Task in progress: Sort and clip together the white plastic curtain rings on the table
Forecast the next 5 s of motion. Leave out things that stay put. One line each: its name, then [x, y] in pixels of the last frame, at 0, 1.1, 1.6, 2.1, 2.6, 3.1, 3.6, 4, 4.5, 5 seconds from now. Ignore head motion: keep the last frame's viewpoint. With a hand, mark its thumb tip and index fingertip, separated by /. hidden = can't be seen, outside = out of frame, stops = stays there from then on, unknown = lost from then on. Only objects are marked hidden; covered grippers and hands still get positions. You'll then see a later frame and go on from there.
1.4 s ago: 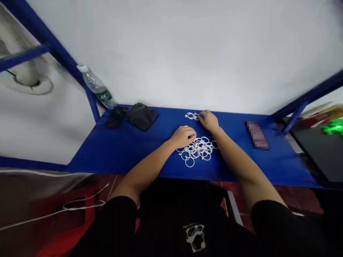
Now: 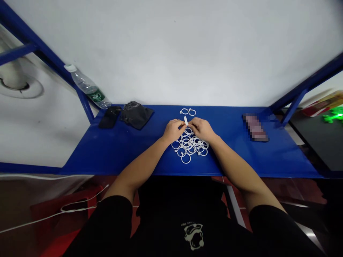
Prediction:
left hand: [185, 126]/[185, 128] [188, 125]/[188, 123] [185, 120]/[186, 117] [187, 124]/[190, 122] [187, 125]/[189, 124] [186, 125]/[186, 125] [185, 125]/[185, 120] [186, 127]/[185, 121] [189, 130]/[189, 127] [183, 127]/[184, 128]
right hand: [188, 125]/[187, 127] [194, 120]/[192, 118] [188, 125]/[190, 127] [189, 124]/[188, 123] [191, 118]/[190, 118] [189, 119]/[186, 114] [198, 117]/[196, 118] [197, 125]/[195, 125] [194, 129]/[191, 128] [193, 128]/[191, 127]

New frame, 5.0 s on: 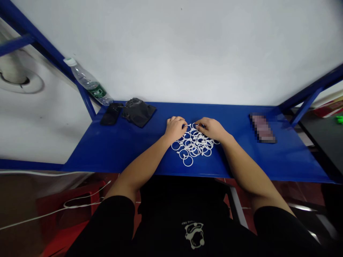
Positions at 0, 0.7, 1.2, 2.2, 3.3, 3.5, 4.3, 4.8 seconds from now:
white plastic curtain ring: [195, 126] [195, 125] [196, 125] [202, 113] stops
white plastic curtain ring: hidden hidden hidden [194, 124] [195, 126] [195, 126] [200, 116] [200, 116]
left hand: [186, 126]/[187, 127] [192, 125]/[193, 126] [193, 126]/[195, 125] [193, 127]/[193, 126] [193, 126]/[194, 127] [195, 129]/[195, 129] [191, 127]/[190, 128] [194, 126]/[194, 128]

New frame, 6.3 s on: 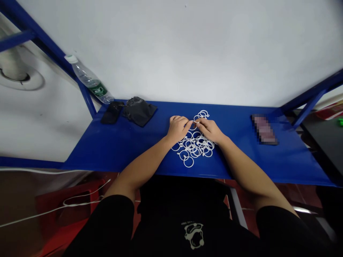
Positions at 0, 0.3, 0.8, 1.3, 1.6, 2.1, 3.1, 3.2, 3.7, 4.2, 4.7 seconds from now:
white plastic curtain ring: [193, 126] [194, 125] [197, 125] [200, 120] hidden hidden hidden hidden hidden hidden hidden
left hand: [191, 120]/[189, 126] [193, 121]/[190, 127] [196, 126]/[194, 130] [196, 134]/[195, 135] [187, 122]/[186, 127] [194, 124]/[188, 128] [193, 127]/[192, 126] [190, 128]/[192, 126] [188, 123]/[189, 125] [194, 124]/[194, 120] [195, 124]/[192, 124]
right hand: [197, 123]/[194, 126] [198, 124]/[196, 127] [203, 125]/[199, 127] [209, 115]/[206, 108] [196, 127]/[192, 120] [198, 122]/[192, 118] [206, 117]/[202, 109] [207, 116]/[205, 110] [196, 124]/[194, 122] [197, 123]/[194, 126] [196, 125]/[195, 128]

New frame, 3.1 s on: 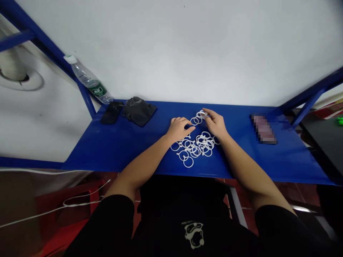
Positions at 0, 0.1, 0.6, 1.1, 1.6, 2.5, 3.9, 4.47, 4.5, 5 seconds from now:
white plastic curtain ring: hidden hidden [189, 127] [192, 124] [193, 127] [197, 126] hidden hidden hidden hidden
white plastic curtain ring: hidden hidden hidden hidden hidden [181, 135] [196, 127] [203, 123] [203, 123] hidden
left hand: [193, 127]/[192, 126] [190, 128]/[191, 125] [188, 123]/[189, 125] [193, 123]/[193, 120] [195, 124]/[192, 124] [181, 127]/[182, 127] [194, 125]/[191, 129] [196, 133]/[196, 132] [196, 135]/[196, 134] [197, 136]/[196, 136]
right hand: [206, 117]/[201, 109] [206, 115]/[204, 110] [195, 124]/[193, 121] [197, 123]/[194, 126] [195, 124]/[195, 127] [207, 115]/[204, 110] [198, 126]/[195, 129] [205, 117]/[202, 113] [206, 117]/[203, 114] [202, 128]/[200, 129]

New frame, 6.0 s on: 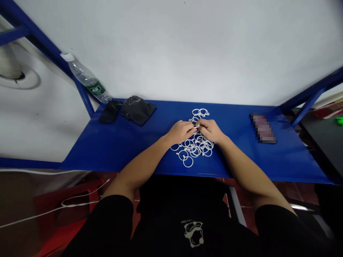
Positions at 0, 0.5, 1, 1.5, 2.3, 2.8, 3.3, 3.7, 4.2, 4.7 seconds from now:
white plastic curtain ring: [196, 126] [205, 122] [205, 122] [205, 122] hidden hidden hidden hidden hidden hidden
white plastic curtain ring: [217, 140] [217, 140] [217, 140] [211, 133] [195, 125] [195, 126] [197, 127] [201, 124] hidden hidden
white plastic curtain ring: hidden hidden hidden hidden hidden hidden hidden hidden [204, 133] [195, 124]
left hand: [195, 128]/[191, 133] [188, 120]/[186, 119] [193, 129]/[194, 126] [195, 130]/[196, 127] [194, 127]/[190, 133] [193, 126]/[189, 132] [194, 128]/[191, 133] [194, 128]/[195, 126] [197, 135]/[196, 134] [191, 125]/[191, 129]
right hand: [198, 127]/[197, 130] [209, 119]/[206, 120] [212, 135]/[210, 131] [207, 131]/[205, 130] [197, 125]/[192, 125] [196, 125]/[192, 125] [199, 128]/[195, 128] [204, 120]/[198, 118] [206, 133]/[202, 132] [196, 127]/[190, 123]

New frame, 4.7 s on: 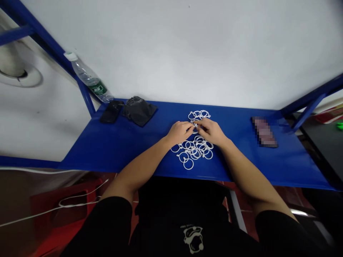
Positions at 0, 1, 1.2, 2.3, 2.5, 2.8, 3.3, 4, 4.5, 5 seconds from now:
white plastic curtain ring: [196, 126] [207, 127] [210, 127] hidden hidden hidden hidden hidden hidden hidden
white plastic curtain ring: hidden hidden hidden [196, 132] [198, 131] [198, 131] [198, 130] [205, 122] [200, 127] [198, 129]
left hand: [193, 127]/[192, 131] [197, 131]/[197, 130] [198, 136]/[198, 134] [192, 125]/[196, 124] [195, 128]/[198, 125] [196, 127]/[197, 126] [196, 126]/[196, 126] [190, 122]/[192, 118] [198, 128]/[197, 128] [198, 129]/[195, 132]
right hand: [198, 128]/[191, 125] [204, 120]/[200, 117] [208, 117]/[207, 112] [196, 132]/[196, 132] [196, 130]/[198, 132] [196, 132]/[194, 128] [197, 129]/[193, 130] [204, 119]/[200, 115] [199, 122]/[194, 124] [200, 129]/[198, 131]

